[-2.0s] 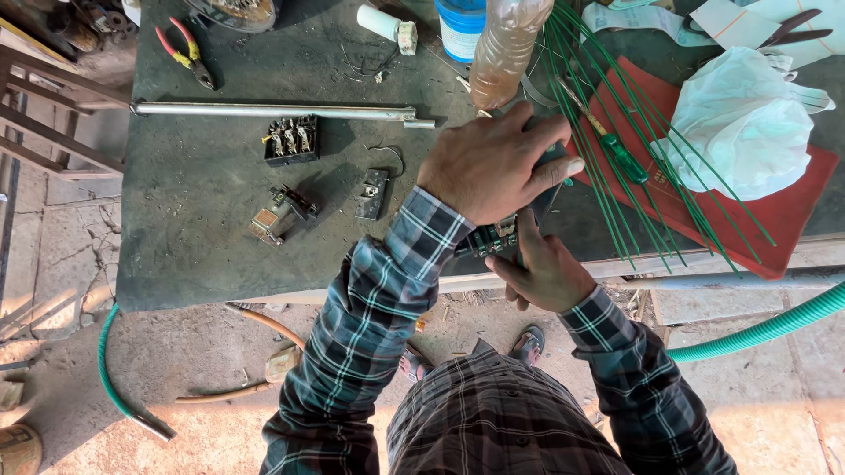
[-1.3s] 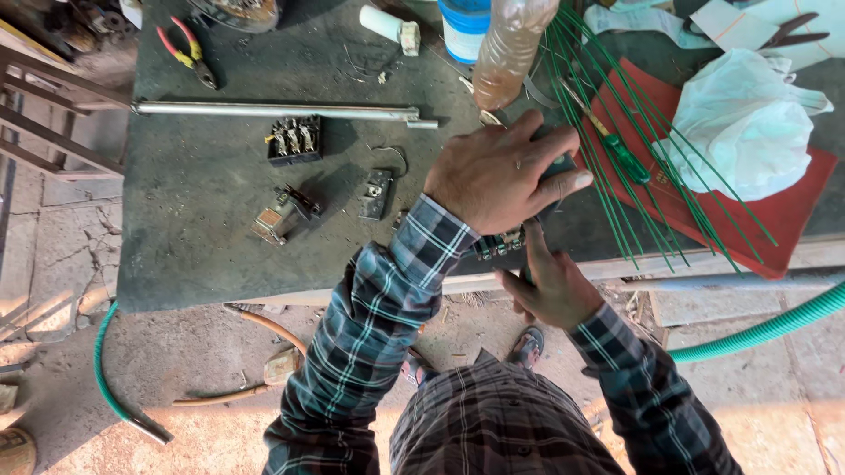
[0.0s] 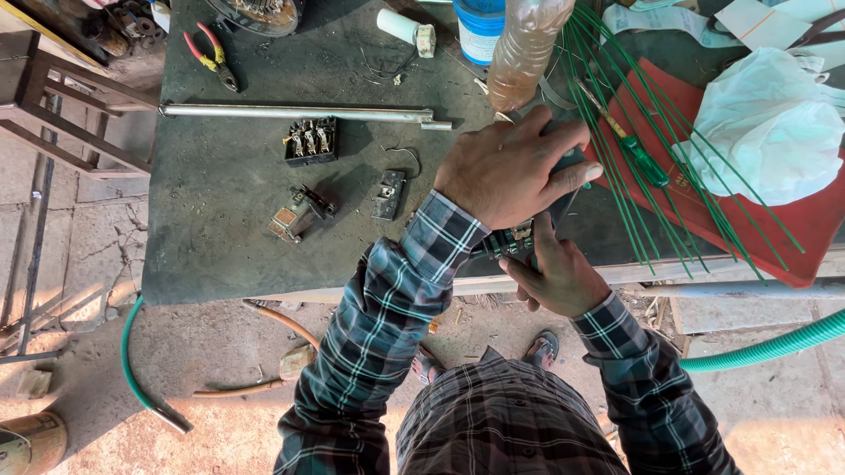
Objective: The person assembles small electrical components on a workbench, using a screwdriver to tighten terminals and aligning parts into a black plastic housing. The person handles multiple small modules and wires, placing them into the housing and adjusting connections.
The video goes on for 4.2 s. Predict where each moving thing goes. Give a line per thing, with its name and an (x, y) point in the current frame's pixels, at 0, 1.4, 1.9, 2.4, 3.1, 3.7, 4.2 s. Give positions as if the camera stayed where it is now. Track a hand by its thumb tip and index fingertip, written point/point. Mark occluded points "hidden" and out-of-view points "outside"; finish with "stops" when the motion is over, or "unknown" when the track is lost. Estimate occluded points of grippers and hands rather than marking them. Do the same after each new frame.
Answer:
folded dark sandpaper strip: (535, 257) (541, 281) (532, 274) (528, 277) (526, 269) hidden hidden
left hand: (594, 174)/(574, 143) (588, 170)/(567, 141) (591, 171)/(569, 140) (588, 168)/(569, 139) (588, 173)/(569, 141) (588, 173)/(571, 137) (525, 206)/(563, 153)
right hand: (504, 267)/(526, 212) (520, 288)/(530, 232) (516, 292)/(527, 236) (514, 295)/(528, 236) (510, 286)/(525, 233) (510, 297)/(525, 228) (622, 359)/(638, 301)

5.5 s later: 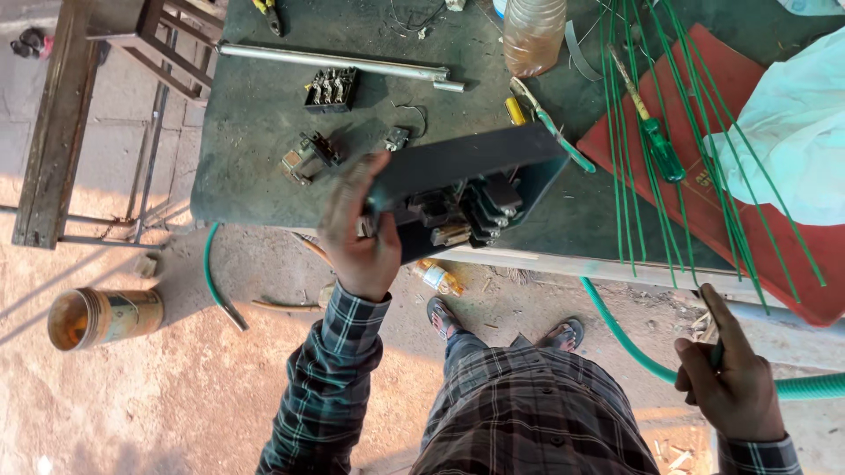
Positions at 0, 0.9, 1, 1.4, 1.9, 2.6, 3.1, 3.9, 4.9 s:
dark open starter box housing with terminals: (462, 195) (373, 278) (367, 272) (338, 267) (359, 232) (453, 217) (508, 172) (516, 143) (516, 143)
folded dark sandpaper strip: (713, 340) (551, 220) (531, 192) (531, 175) (498, 113) (650, 224) (698, 266) hidden (500, 187)
left hand: (379, 203)/(381, 154) (339, 327)/(307, 296) (336, 326)/(303, 297) (307, 319)/(274, 288) (315, 271)/(290, 232) (401, 249)/(382, 205) (463, 221)/(431, 202) unknown
right hand: (682, 346)/(711, 292) (527, 226)/(537, 211) (502, 197)/(527, 184) (512, 175)/(528, 172) (471, 117)/(490, 98) (646, 226)/(642, 230) (703, 237)/(679, 242) (673, 199)/(685, 178) (496, 201)/(527, 138)

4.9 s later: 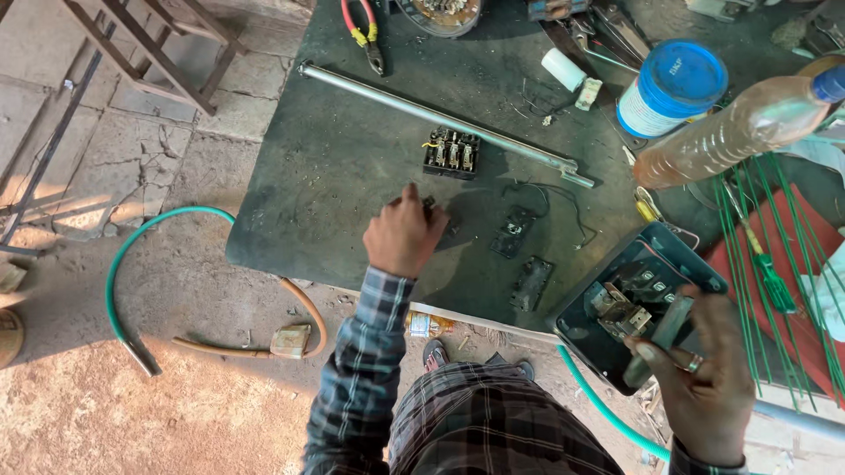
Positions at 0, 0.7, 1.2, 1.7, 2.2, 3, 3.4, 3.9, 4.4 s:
contact carrier block with four metal contacts: (430, 214) (424, 245) (509, 288) (515, 297) (518, 311) (522, 330) (516, 334) (521, 330) (527, 331)
folded dark sandpaper strip: (659, 340) (639, 301) (585, 284) (569, 287) (551, 289) (508, 310) (492, 313) (578, 298) (611, 300)
left hand: (441, 207)/(413, 191) (421, 264)/(429, 229) (518, 307)/(534, 266) (533, 314)/(552, 272) (529, 326)/(541, 299) (535, 340)/(544, 318) (536, 345)/(538, 322) (527, 347)/(545, 307) (532, 348)/(554, 310)
right hand: (652, 354)/(707, 308) (629, 308)/(638, 283) (596, 290)/(600, 270) (553, 292)/(565, 278) (527, 289)/(541, 275) (520, 314)/(532, 301) (507, 318)/(522, 303) (577, 299)/(590, 291) (618, 308)/(617, 290)

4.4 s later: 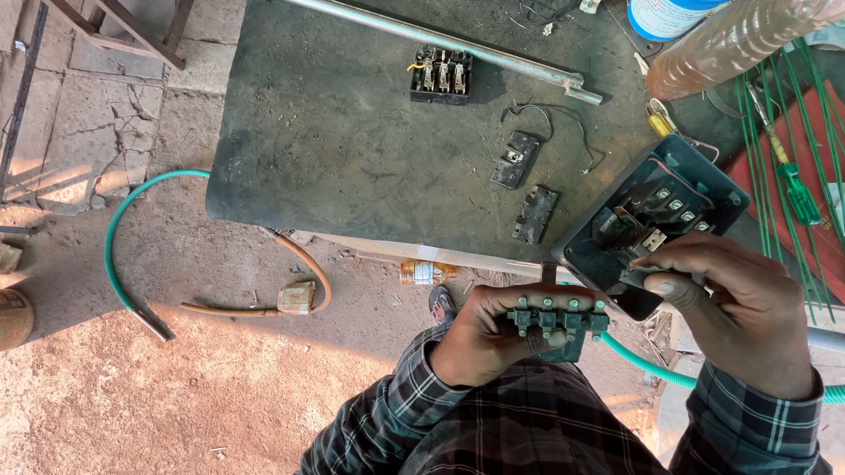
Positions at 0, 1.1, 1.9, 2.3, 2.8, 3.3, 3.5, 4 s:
contact carrier block with four metal contacts: (557, 326) (533, 321) (537, 316) (517, 317) (489, 305) (506, 297) (534, 302) (539, 314)
folded dark sandpaper strip: (644, 277) (573, 302) (596, 292) (557, 294) (541, 291) (571, 283) (602, 298) (585, 294)
left hand: (565, 344)/(586, 303) (557, 337)/(563, 306) (562, 338)/(570, 310) (532, 331)/(540, 309) (504, 325)/(518, 300) (510, 312)/(528, 286) (535, 318)/(560, 285) (556, 326)/(574, 303)
right hand: (654, 286)/(651, 265) (543, 312)/(550, 299) (549, 309)/(554, 292) (514, 303)/(527, 289) (488, 293)/(507, 286) (568, 291)/(582, 279) (600, 298)/(616, 288) (545, 291)/(563, 284)

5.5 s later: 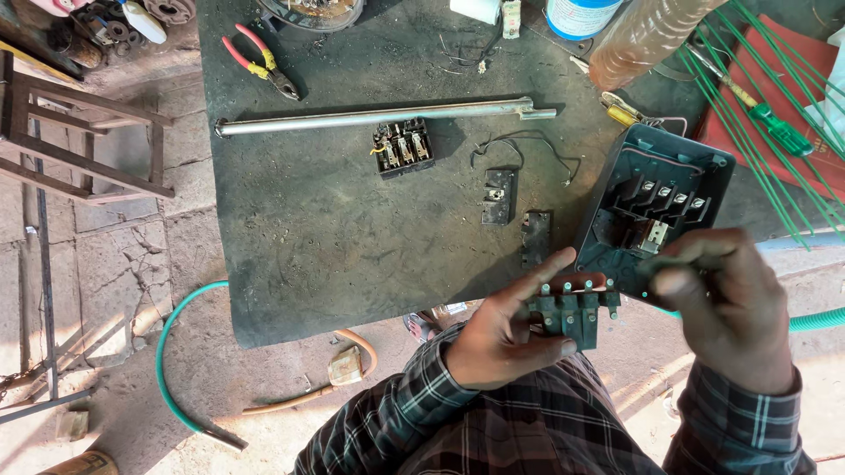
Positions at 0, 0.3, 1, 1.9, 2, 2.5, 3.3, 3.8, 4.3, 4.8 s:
contact carrier block with four metal contacts: (572, 313) (552, 315) (524, 315) (526, 291) (526, 291) (527, 295) (536, 300) (528, 295) (523, 295) (533, 279)
folded dark sandpaper strip: (664, 272) (612, 323) (559, 325) (564, 312) (563, 312) (556, 311) (604, 314) (564, 307) (562, 307) (645, 278)
left hand: (568, 348)/(571, 246) (556, 340)/(537, 240) (544, 335)/(506, 237) (534, 325)/(532, 252) (533, 324)/(535, 255) (529, 322)/(537, 258) (538, 321)/(531, 269) (531, 321)/(525, 260) (518, 317)/(529, 261) (513, 297)/(520, 254)
right hand: (650, 286)/(670, 255) (573, 344)/(579, 284) (531, 343)/(536, 292) (530, 321)/(543, 280) (530, 321)/(542, 279) (522, 318)/(536, 279) (564, 317)/(569, 278) (530, 315)/(545, 271) (531, 316)/(539, 269) (621, 271)/(634, 234)

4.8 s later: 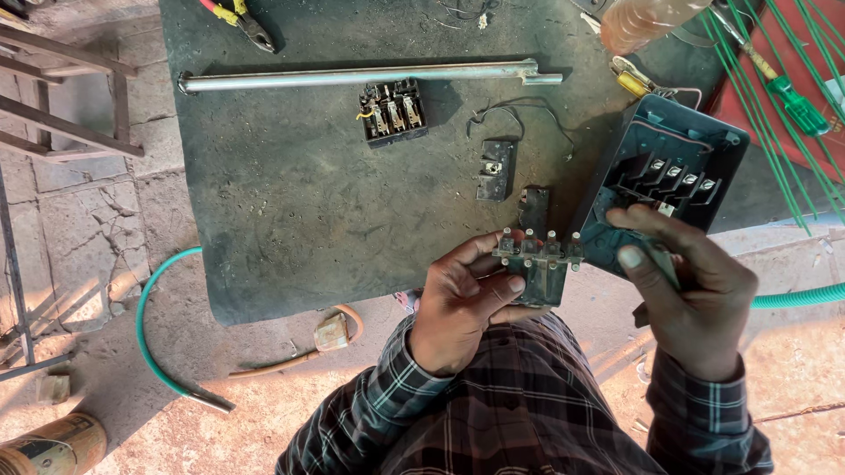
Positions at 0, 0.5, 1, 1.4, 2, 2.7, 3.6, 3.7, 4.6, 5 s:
contact carrier block with four metal contacts: (537, 261) (531, 268) (547, 289) (537, 304) (541, 312) (555, 314) (500, 250) (500, 251) (488, 234) (495, 242)
folded dark sandpaper strip: (654, 257) (597, 281) (611, 266) (539, 286) (541, 297) (578, 287) (586, 246) (586, 248) (594, 256) (578, 255)
left hand: (517, 281)/(523, 236) (530, 295)/(517, 250) (549, 314)/(567, 267) (551, 314)/(567, 296) (549, 320)/(570, 297) (552, 326)/(569, 293) (480, 247)/(502, 218) (481, 247)/(503, 217) (473, 234)/(491, 203) (484, 251)/(500, 217)
right hand: (629, 251)/(641, 212) (580, 284)/(578, 240) (623, 274)/(621, 260) (531, 294)/(537, 270) (540, 299)/(548, 288) (540, 299)/(546, 283) (588, 253)/(605, 245) (589, 254)/(606, 245) (595, 261)/(616, 250) (583, 261)/(601, 242)

